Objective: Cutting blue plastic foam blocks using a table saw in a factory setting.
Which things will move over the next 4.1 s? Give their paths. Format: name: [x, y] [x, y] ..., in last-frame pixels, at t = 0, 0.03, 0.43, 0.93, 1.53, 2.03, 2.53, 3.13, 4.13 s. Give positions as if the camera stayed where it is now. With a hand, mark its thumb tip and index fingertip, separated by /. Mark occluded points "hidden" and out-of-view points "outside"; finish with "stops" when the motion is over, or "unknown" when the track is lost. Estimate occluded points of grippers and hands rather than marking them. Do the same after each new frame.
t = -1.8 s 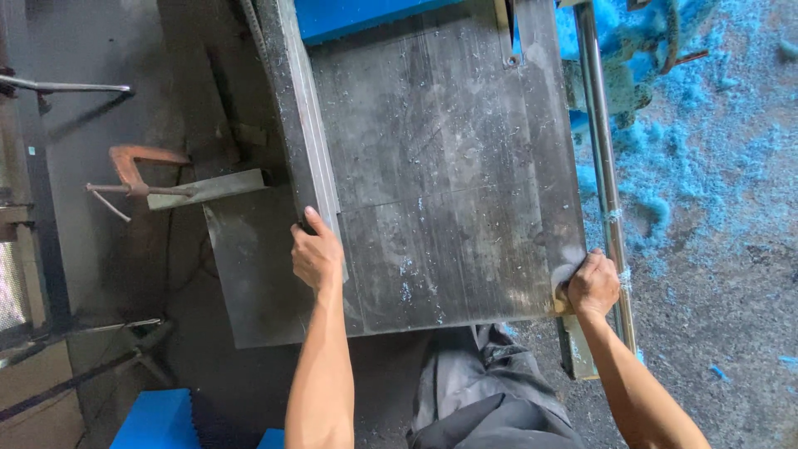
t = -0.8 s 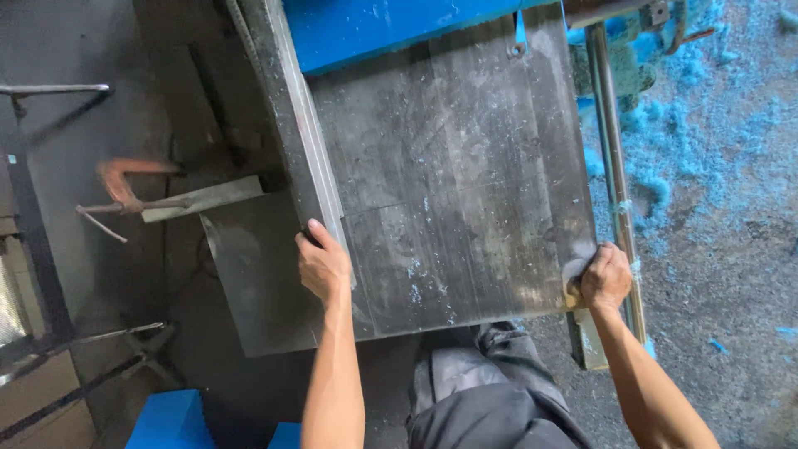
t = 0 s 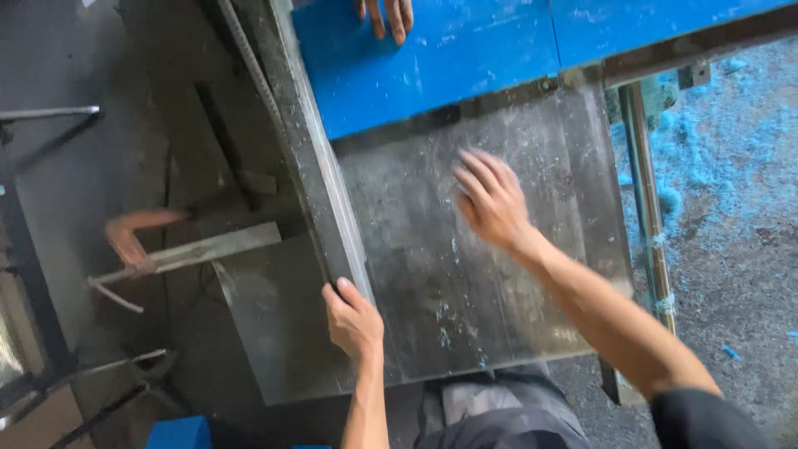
blue rectangular foam block: [426, 56] [426, 56] [432, 54] [458, 165] [524, 346] [619, 395] outside outside outside
left hand: [343, 280]/[335, 283] [343, 281]/[335, 283] [342, 276]/[334, 284] [351, 281]/[325, 278] [439, 308]/[423, 301] [522, 420]/[521, 397] outside outside/[771, 118] [697, 301]/[686, 299]
right hand: [462, 191]/[461, 165] [447, 172]/[446, 144] [413, 49]/[423, 7] [432, 181]/[453, 136] [565, 317]/[602, 292] [696, 372]/[697, 352] outside outside outside

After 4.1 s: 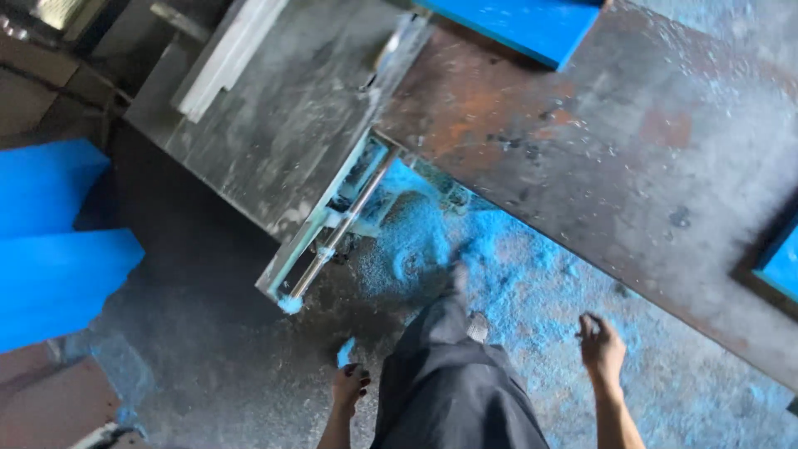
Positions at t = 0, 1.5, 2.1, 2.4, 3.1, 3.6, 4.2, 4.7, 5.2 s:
left hand: [361, 364]/[363, 364] [223, 310]/[231, 310] [214, 208]/[219, 204] [231, 175]/[228, 156] [226, 171]/[228, 154] [228, 175]/[227, 158] [232, 169]/[233, 154] [224, 169]/[224, 154] [226, 166]/[229, 150]
right hand: [584, 315]/[589, 310] [354, 299]/[360, 295] [270, 241]/[276, 241] [267, 215]/[275, 194] [269, 211]/[274, 192] [271, 211]/[277, 194] [274, 207]/[281, 190] [269, 207]/[274, 189] [277, 207]/[284, 189]

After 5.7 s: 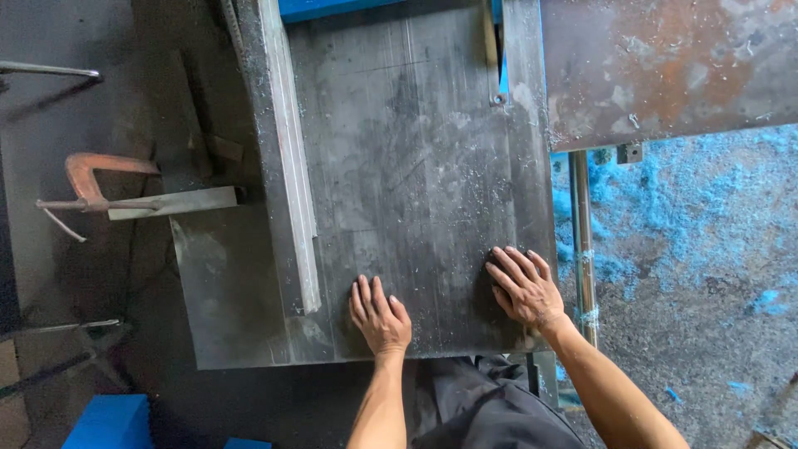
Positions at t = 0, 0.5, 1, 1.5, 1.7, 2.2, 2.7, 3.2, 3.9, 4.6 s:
blue rectangular foam block: hidden hidden hidden hidden [365, 51] [365, 51] [365, 51] [336, 8] [355, 66] [435, 265]
left hand: [390, 296]/[374, 277] [392, 298]/[376, 280] [387, 297]/[371, 281] [382, 293]/[368, 277] [383, 292]/[369, 276] [381, 284]/[365, 268] [379, 276]/[365, 262] [319, 69]/[295, 46] [355, 144]/[302, 96] [369, 338]/[336, 337]
right hand: [497, 288]/[490, 265] [498, 289]/[490, 264] [493, 292]/[487, 270] [491, 285]/[487, 263] [493, 288]/[489, 272] [491, 276]/[484, 261] [473, 262]/[471, 249] [352, 79]/[364, 29] [390, 181]/[376, 112] [508, 270]/[547, 238]

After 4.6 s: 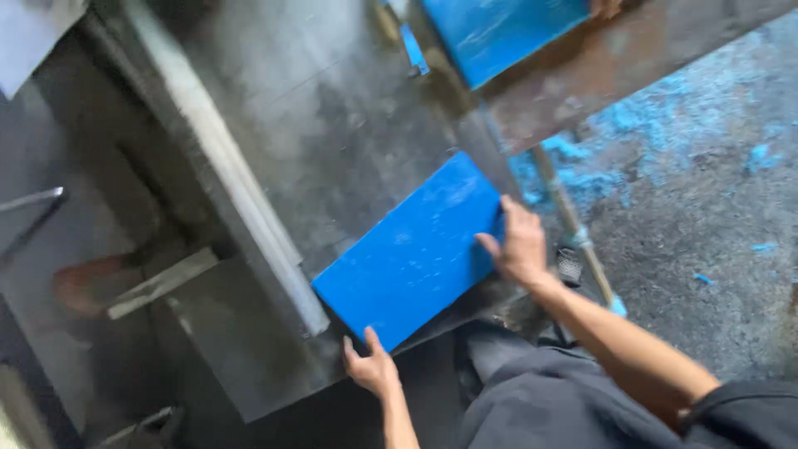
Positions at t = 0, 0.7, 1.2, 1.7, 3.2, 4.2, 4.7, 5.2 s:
blue rectangular foam block: [409, 251] [588, 322] outside outside outside outside hidden hidden
right hand: [479, 237]/[505, 200] [561, 269]/[566, 238] outside outside outside outside [752, 119]/[735, 112] [662, 181]/[653, 171]

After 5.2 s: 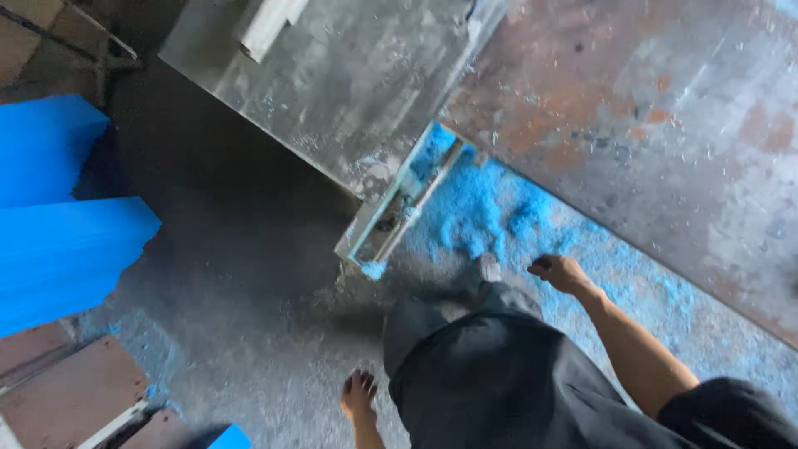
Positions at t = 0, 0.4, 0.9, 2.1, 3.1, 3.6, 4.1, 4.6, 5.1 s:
blue rectangular foam block: outside outside outside outside outside outside outside [390, 53] [395, 42]
thin blue foam offcut strip: hidden hidden hidden hidden outside outside outside outside [499, 82]
left hand: [356, 372]/[358, 368] [312, 380]/[317, 381] [250, 285]/[253, 285] [267, 166]/[272, 174] [339, 21]/[341, 14] outside outside [353, 18]/outside [339, 24]/[320, 11]
right hand: [530, 268]/[535, 266] [504, 299]/[510, 300] [456, 367]/[467, 367] [334, 338]/[344, 343] [345, 163]/[352, 159] [357, 97]/[364, 87] [367, 95]/[373, 84] [501, 4]/[517, 14] [493, 131]/[486, 142]

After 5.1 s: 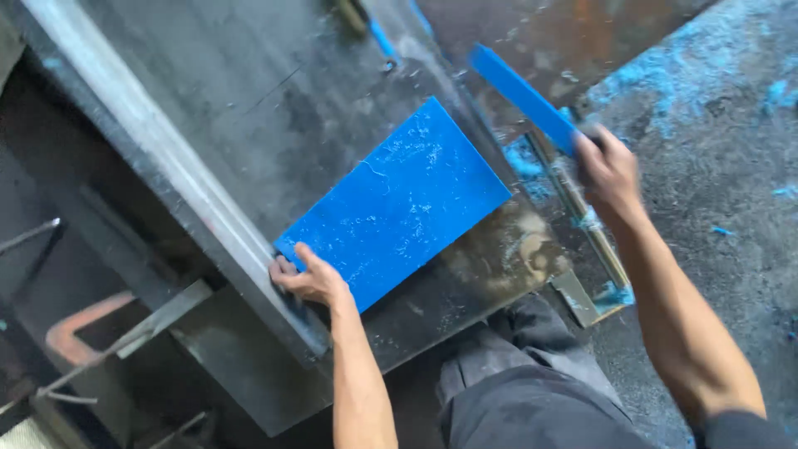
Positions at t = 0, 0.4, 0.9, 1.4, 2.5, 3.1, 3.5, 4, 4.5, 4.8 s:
blue rectangular foam block: [393, 203] [418, 205] [527, 268] outside hidden hidden hidden hidden hidden hidden
thin blue foam offcut strip: [526, 100] outside outside outside outside hidden hidden hidden hidden hidden
left hand: [302, 243]/[272, 257] [350, 273]/[323, 284] [453, 348]/[452, 350] [632, 254]/[601, 248] [677, 311]/[667, 306] [768, 311]/[756, 304] [705, 379]/[693, 368] [588, 443]/[580, 435] outside outside
right hand: [579, 142]/[576, 153] [623, 183]/[623, 172] [576, 187]/[584, 167] outside outside [532, 308]/[505, 282] [488, 419]/[465, 390] outside outside outside

